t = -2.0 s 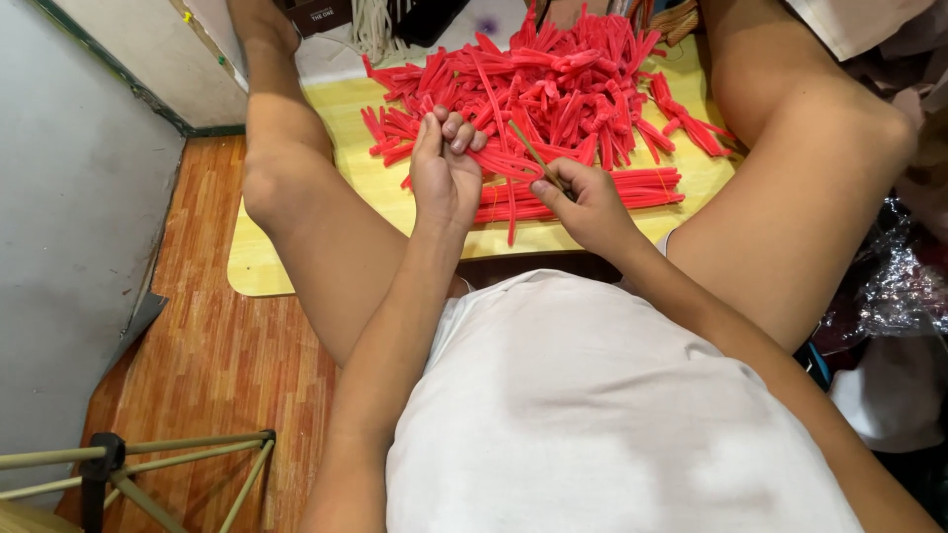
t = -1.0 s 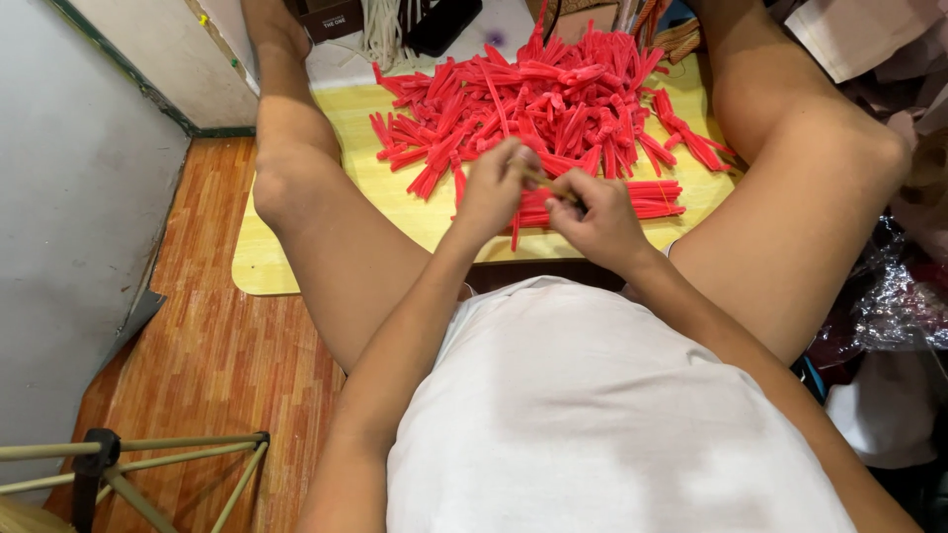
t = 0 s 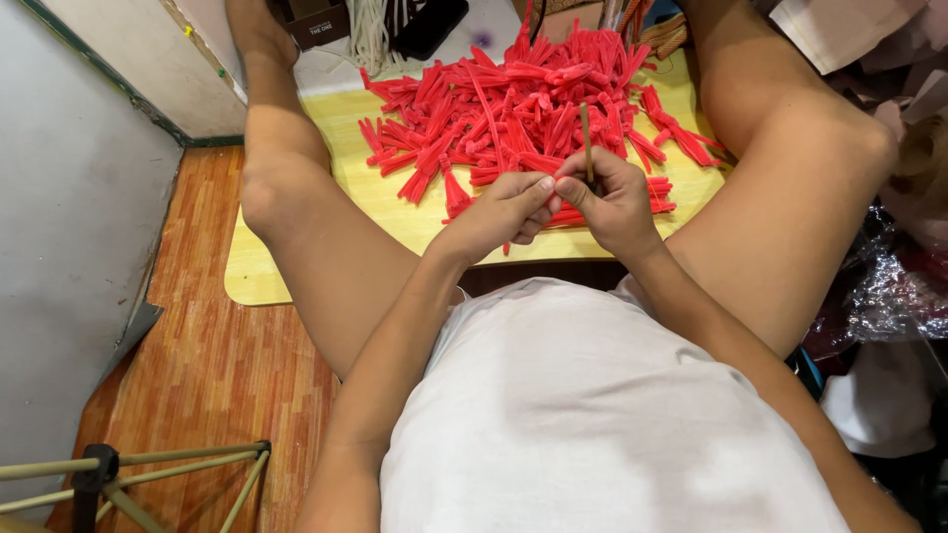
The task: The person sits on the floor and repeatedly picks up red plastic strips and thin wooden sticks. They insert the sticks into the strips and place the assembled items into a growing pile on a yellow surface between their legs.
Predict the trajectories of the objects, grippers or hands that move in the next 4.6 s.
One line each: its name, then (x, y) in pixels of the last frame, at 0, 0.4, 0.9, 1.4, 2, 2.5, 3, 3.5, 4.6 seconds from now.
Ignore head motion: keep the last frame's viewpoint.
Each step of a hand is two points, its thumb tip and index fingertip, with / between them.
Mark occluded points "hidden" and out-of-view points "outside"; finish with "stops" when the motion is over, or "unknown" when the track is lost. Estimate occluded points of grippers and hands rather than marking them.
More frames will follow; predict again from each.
thin wooden stick: (588, 154) (568, 154) (521, 186) (536, 162) (529, 168) (599, 145) (562, 180) (547, 188) (548, 184)
long red fuzzy strip: (499, 151) (499, 151) (499, 151) (499, 151) (526, 121) (549, 95) (524, 151) (520, 159) (530, 161)
small red fuzzy piece: (554, 184) (547, 180) (480, 130) (562, 188) (506, 147) (454, 110) (476, 124) (490, 126) (512, 145)
left hand: (552, 179)/(553, 206) (552, 189)/(560, 204) (486, 130)/(497, 122) (568, 193)/(577, 188) (495, 181)/(488, 188) (463, 120)/(472, 105) (491, 127)/(495, 111) (500, 132)/(505, 119) (523, 151)/(525, 146)
right hand: (560, 178)/(563, 174) (549, 168)/(545, 175) (530, 201)/(524, 210) (557, 194)/(539, 187) (528, 192)/(531, 190) (585, 147)/(567, 136) (546, 180)/(545, 176) (540, 188)/(539, 191) (543, 185)/(545, 193)

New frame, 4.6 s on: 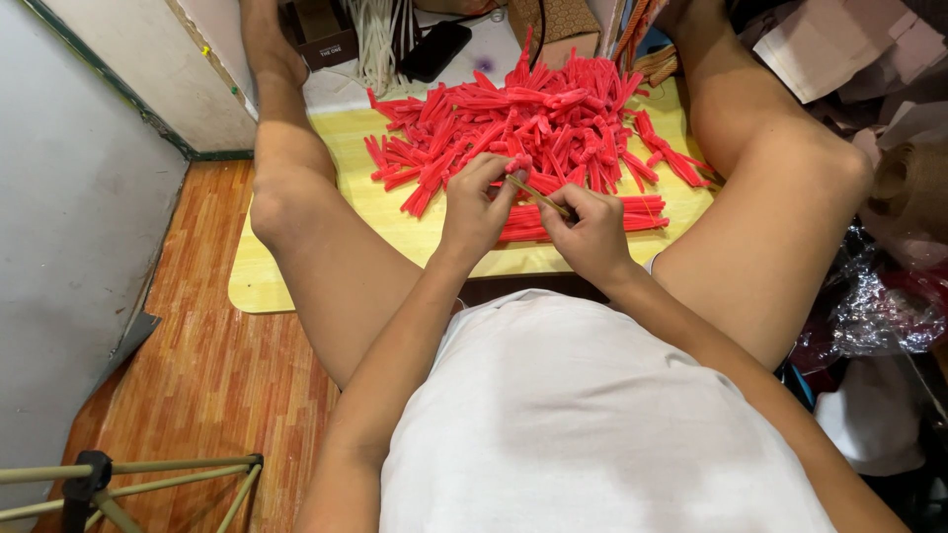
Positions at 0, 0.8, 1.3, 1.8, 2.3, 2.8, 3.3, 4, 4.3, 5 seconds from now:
thin wooden stick: (548, 203) (538, 206) (574, 184) (567, 215) (567, 217) (559, 201) (672, 159) (649, 169) (659, 169) (717, 152)
long red fuzzy strip: (533, 181) (538, 186) (550, 188) (547, 181) (543, 185) (469, 157) (552, 193) (570, 248) (575, 229) (619, 168)
small red fuzzy piece: (515, 166) (524, 175) (544, 186) (537, 177) (543, 183) hidden hidden hidden hidden hidden
left hand: (526, 172)/(528, 166) (535, 177)/(528, 179) (559, 188)/(563, 181) (546, 184)/(555, 192) (547, 196)/(545, 208) (433, 141)/(450, 127) (476, 155)/(477, 170) (549, 196)/(536, 210) (543, 190)/(552, 182) (560, 202)/(550, 208)
right hand: (544, 203)/(545, 211) (543, 212)/(546, 220) (557, 188)/(550, 196) (546, 188)/(544, 186) (546, 201)/(548, 204) (554, 207)/(551, 193) (609, 151)/(602, 143) (580, 171)/(586, 149) (598, 155)/(603, 154) (697, 128)/(686, 139)

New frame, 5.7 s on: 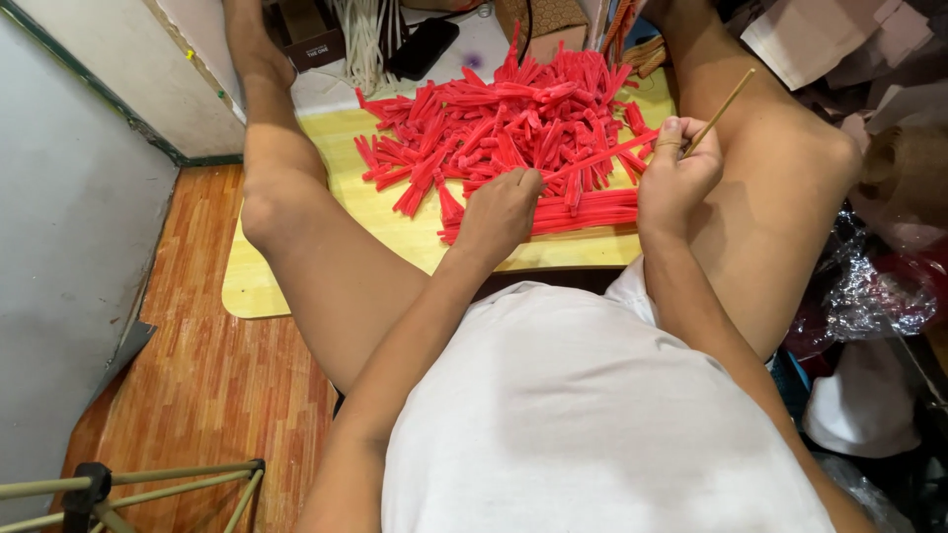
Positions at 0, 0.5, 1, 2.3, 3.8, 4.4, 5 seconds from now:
thin wooden stick: (702, 133) (672, 145) (561, 197) (559, 219) (552, 171) (531, 211) (541, 217)
long red fuzzy strip: (600, 155) (589, 152) (592, 163) (593, 173) (539, 188) (531, 218) (521, 212)
left hand: (536, 194)/(527, 197) (533, 183)/(524, 192) (530, 182)/(535, 180) (529, 201)/(529, 194) (536, 202)/(533, 199) (519, 228)/(518, 227) (518, 222)/(518, 218)
right hand: (677, 119)/(668, 130) (661, 121)/(656, 126) (548, 172)/(545, 173) (539, 195)/(540, 191) (549, 194)/(548, 208) (538, 221)/(538, 216) (532, 214)/(529, 203)

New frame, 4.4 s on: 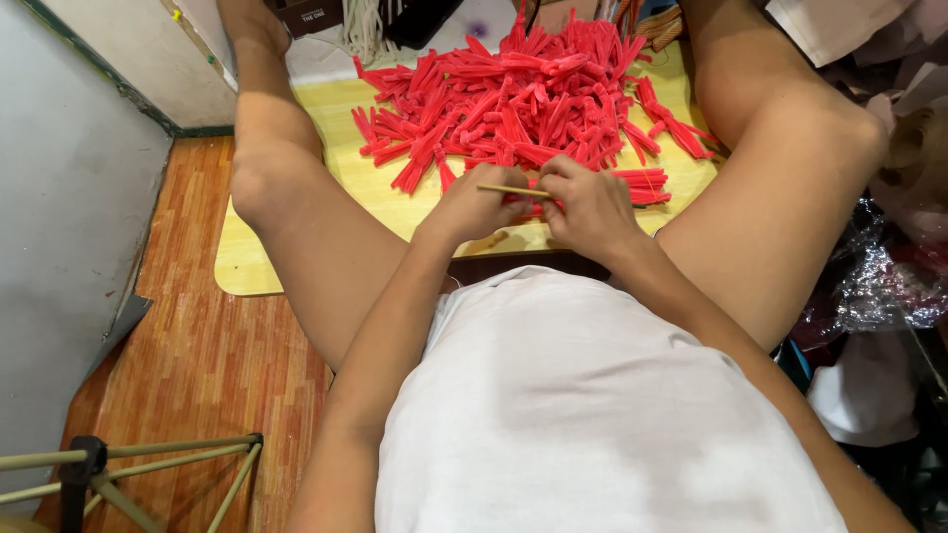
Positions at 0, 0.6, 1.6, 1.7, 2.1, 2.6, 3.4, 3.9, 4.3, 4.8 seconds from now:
thin wooden stick: (536, 192) (546, 199) (544, 168) (553, 163) (562, 159) (585, 157) (657, 144) (572, 146) (577, 152) (551, 157)
long red fuzzy strip: (536, 200) (526, 193) (508, 85) (531, 93) (514, 106) (546, 158) (536, 164) (529, 134) (548, 169) (549, 176)
left hand: (523, 210)/(522, 209) (522, 203)/(523, 199) (532, 148)/(528, 144) (544, 155)/(539, 151) (538, 152)/(540, 132) (547, 177)/(552, 152) (531, 159)/(534, 162) (514, 137)/(538, 119) (537, 165)/(547, 157) (536, 167)/(542, 162)
right hand: (543, 203)/(543, 197) (537, 196)/(534, 183) (533, 175)/(528, 177) (531, 175)/(530, 160) (542, 171)/(540, 165) (558, 161)/(553, 159) (678, 97)/(644, 101) (556, 144)/(545, 144) (566, 153)/(557, 147) (608, 120)/(605, 123)

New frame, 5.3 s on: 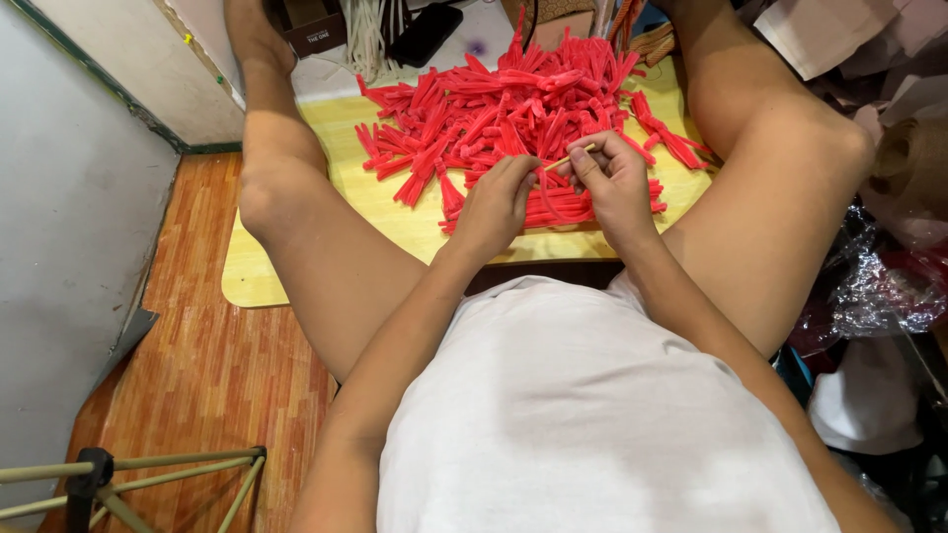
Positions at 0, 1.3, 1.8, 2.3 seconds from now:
thin wooden stick: (542, 170) (479, 187) (512, 190) (533, 194)
long red fuzzy strip: (544, 188) (533, 197) (550, 214) (550, 198)
left hand: (533, 176)/(542, 169) (502, 170)/(499, 186) (518, 177)/(524, 197) (525, 186)/(534, 201)
right hand: (574, 146)/(571, 143) (563, 223)/(560, 226) (570, 238)/(573, 247) (574, 211)/(574, 215)

